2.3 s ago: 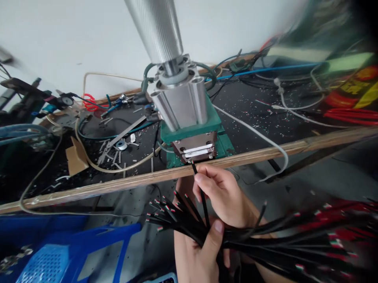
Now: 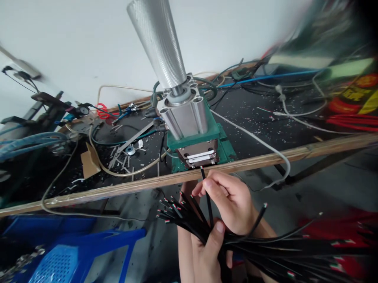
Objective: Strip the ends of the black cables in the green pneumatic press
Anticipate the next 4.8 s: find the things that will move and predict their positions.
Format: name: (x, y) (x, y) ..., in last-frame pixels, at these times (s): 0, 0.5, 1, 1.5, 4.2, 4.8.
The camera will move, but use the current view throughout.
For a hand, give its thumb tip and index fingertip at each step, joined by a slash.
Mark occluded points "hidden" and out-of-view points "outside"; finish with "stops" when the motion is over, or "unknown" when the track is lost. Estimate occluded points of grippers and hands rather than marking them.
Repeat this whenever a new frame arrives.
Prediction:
bundle of black cables: (236, 244) (233, 238) (222, 228) (221, 227) hidden (222, 243)
left hand: (217, 218)/(203, 201) (215, 213)/(198, 196) (211, 204)/(196, 193) (212, 205)/(206, 197) unknown
right hand: (203, 178)/(201, 199) (200, 174)/(201, 197) (192, 161)/(194, 182) (192, 160)/(193, 179) unknown

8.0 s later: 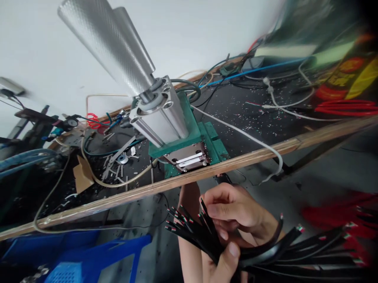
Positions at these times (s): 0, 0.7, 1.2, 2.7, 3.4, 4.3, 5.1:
bundle of black cables: (245, 259) (224, 248) (216, 238) (213, 246) (216, 237) (216, 237) (226, 246)
left hand: (228, 240)/(216, 227) (213, 231)/(220, 227) (205, 220)/(204, 193) unknown
right hand: (200, 210)/(207, 222) (186, 173)/(194, 196) (176, 170)/(187, 187) (182, 178)/(189, 202) (177, 169)/(185, 192) (175, 169)/(184, 191) (185, 178)/(191, 202)

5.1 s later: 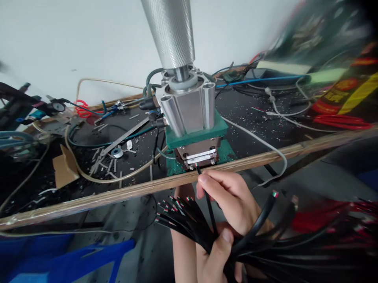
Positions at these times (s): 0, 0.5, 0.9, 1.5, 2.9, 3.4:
bundle of black cables: (241, 250) (232, 242) (230, 241) (237, 250) (227, 237) (228, 239)
left hand: (225, 227)/(234, 232) (217, 216)/(210, 200) (218, 214)/(225, 220) (222, 226)/(232, 237) (216, 212)/(206, 199) (216, 214)/(212, 203)
right hand: (197, 174)/(201, 201) (190, 161)/(192, 188) (190, 161)/(192, 186) (198, 175)/(201, 202) (186, 164)/(194, 184) (188, 163)/(193, 187)

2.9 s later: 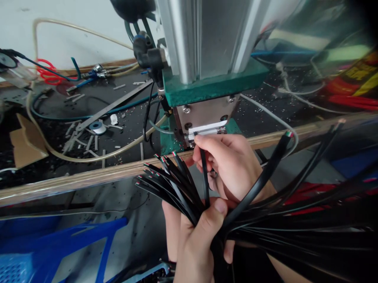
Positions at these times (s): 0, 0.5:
left hand: (222, 195)/(205, 181) (221, 198)/(212, 185)

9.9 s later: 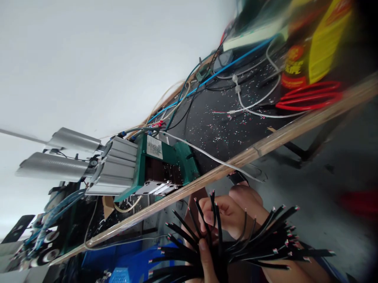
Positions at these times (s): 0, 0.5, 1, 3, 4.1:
bundle of black cables: (227, 253) (226, 264) (217, 273) hidden (209, 275)
left hand: (200, 231)/(202, 226) (185, 245)/(197, 242) (201, 239)/(196, 231) unknown

